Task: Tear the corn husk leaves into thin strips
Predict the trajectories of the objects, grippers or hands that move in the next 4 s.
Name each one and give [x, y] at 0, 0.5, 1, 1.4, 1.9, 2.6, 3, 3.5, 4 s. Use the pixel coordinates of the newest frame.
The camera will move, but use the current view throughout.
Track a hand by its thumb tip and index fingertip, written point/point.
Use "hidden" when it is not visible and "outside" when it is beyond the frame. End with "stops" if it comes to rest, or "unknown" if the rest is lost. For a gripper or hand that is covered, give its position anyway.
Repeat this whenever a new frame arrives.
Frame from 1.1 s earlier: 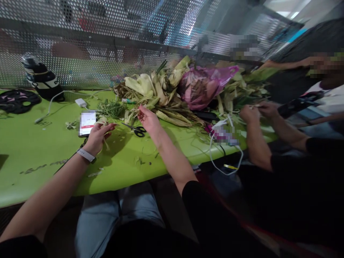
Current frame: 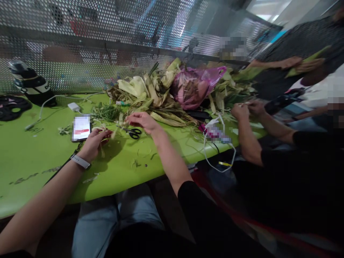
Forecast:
left hand: [111, 131]/[107, 131] [110, 131]/[107, 132] [110, 130]/[109, 131] [108, 129]/[110, 129] [109, 130]/[108, 132] [110, 132]/[109, 128] [110, 131]/[112, 132] [112, 130]/[110, 134] [104, 127]/[108, 129]
right hand: [128, 120]/[127, 121] [145, 101]/[140, 103] [147, 101]/[142, 100] [116, 126]/[118, 130] [113, 133]/[114, 134] [116, 133]/[113, 133] [114, 133]/[116, 135] [113, 131]/[117, 134] [121, 123]/[122, 120]

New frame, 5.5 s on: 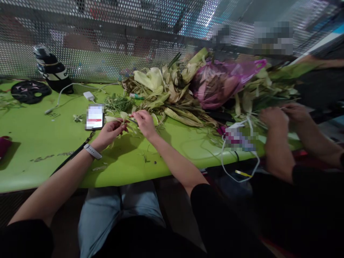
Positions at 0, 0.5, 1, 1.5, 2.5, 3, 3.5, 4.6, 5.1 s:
small pale corn husk bundle: [124, 121] [124, 123] [124, 124] [126, 125] [120, 119] [118, 120] [118, 122] [120, 124] [116, 125]
left hand: [127, 127]/[127, 125] [128, 127]/[128, 133] [125, 125]/[128, 130] [127, 127]/[126, 133] [121, 121]/[121, 124] [120, 119]/[118, 125] [120, 119]/[119, 125] [119, 121]/[119, 124] [115, 117]/[116, 118]
right hand: [132, 113]/[132, 120] [128, 115]/[131, 120] [129, 114]/[131, 118] [129, 114]/[131, 120] [127, 116]/[130, 127] [122, 124]/[123, 127] [124, 122]/[126, 127] [121, 129]/[118, 130] [119, 135]/[117, 133]

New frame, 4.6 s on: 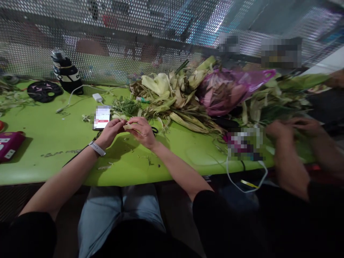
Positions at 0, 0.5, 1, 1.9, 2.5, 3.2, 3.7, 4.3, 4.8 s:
small pale corn husk bundle: [127, 125] [123, 126] [125, 120] [129, 121] [128, 120] [130, 121] [132, 121] [130, 120] [125, 121]
left hand: [127, 122]/[126, 125] [123, 118]/[123, 119] [127, 127]/[127, 123] [131, 126]/[127, 123] [128, 124]/[124, 119] [130, 133]/[129, 130] [126, 128]/[129, 125] [128, 123]/[124, 120] [125, 122]/[122, 119]
right hand: [128, 130]/[125, 130] [126, 136]/[124, 134] [131, 124]/[133, 125] [132, 121]/[133, 123] [130, 122]/[133, 121] [130, 125]/[132, 127] [131, 123]/[133, 127] [129, 124]/[132, 120] [129, 128]/[132, 129]

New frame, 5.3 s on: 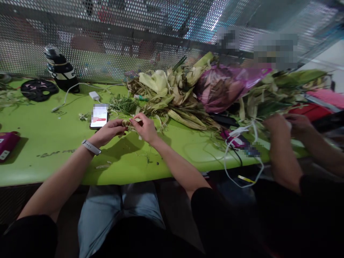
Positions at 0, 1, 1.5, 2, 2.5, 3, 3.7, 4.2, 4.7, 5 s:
small pale corn husk bundle: [126, 124] [126, 123] [125, 126] [125, 126] [126, 127] [128, 126] [128, 127] [129, 127] [130, 129] [132, 137]
left hand: [127, 129]/[129, 127] [125, 124]/[119, 121] [127, 127]/[120, 123] unknown
right hand: [130, 120]/[133, 122] [131, 130]/[127, 122] [128, 125]/[127, 123] [129, 128]/[129, 128] [129, 129]/[130, 127] [130, 129]/[131, 121] [129, 128]/[129, 118] [128, 125]/[130, 125] stops

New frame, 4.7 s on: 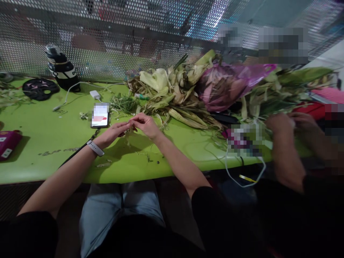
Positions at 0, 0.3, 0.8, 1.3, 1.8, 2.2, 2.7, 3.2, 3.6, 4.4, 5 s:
small pale corn husk bundle: [131, 128] [133, 136] [125, 122] [124, 120] [126, 119] [123, 118] [120, 116] [118, 117] [115, 118] [128, 129] [126, 129]
left hand: [132, 128]/[135, 130] [138, 140]/[137, 141] [125, 117]/[128, 124] [129, 120]/[123, 127] [128, 120]/[125, 127] [128, 121]/[126, 125] [125, 118]/[127, 117] [124, 117]/[122, 120] [124, 117]/[123, 119] [133, 131]/[132, 136] [132, 135]/[130, 136]
right hand: [128, 121]/[130, 123] [129, 122]/[131, 123] [133, 121]/[131, 123] [130, 121]/[130, 124] [136, 117]/[135, 118] [130, 120]/[134, 126] [123, 127]/[129, 132] [122, 132]/[126, 137] [126, 129]/[132, 135] [132, 117]/[133, 110] [123, 131]/[124, 129]

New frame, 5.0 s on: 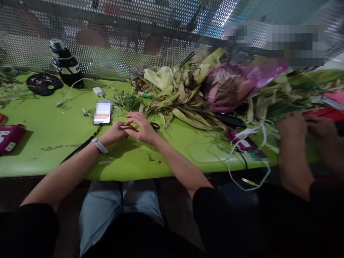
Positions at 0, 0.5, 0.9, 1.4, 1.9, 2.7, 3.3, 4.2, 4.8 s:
small pale corn husk bundle: [128, 127] [133, 130] [134, 126] [125, 117] [123, 117] [121, 116] [128, 120] [135, 132] [135, 133]
left hand: [134, 133]/[132, 134] [139, 134]/[133, 138] [135, 124]/[134, 132] [127, 116]/[131, 118] [127, 115]/[128, 115] [129, 117]/[125, 118] [133, 124]/[132, 126] [140, 135]/[135, 139] [140, 135]/[135, 141]
right hand: [126, 129]/[126, 126] [129, 120]/[130, 121] [133, 117]/[137, 121] [137, 115]/[140, 120] [124, 130]/[127, 133] [131, 121]/[133, 125] [134, 123]/[131, 112] [130, 120]/[130, 120] [130, 121]/[128, 121]

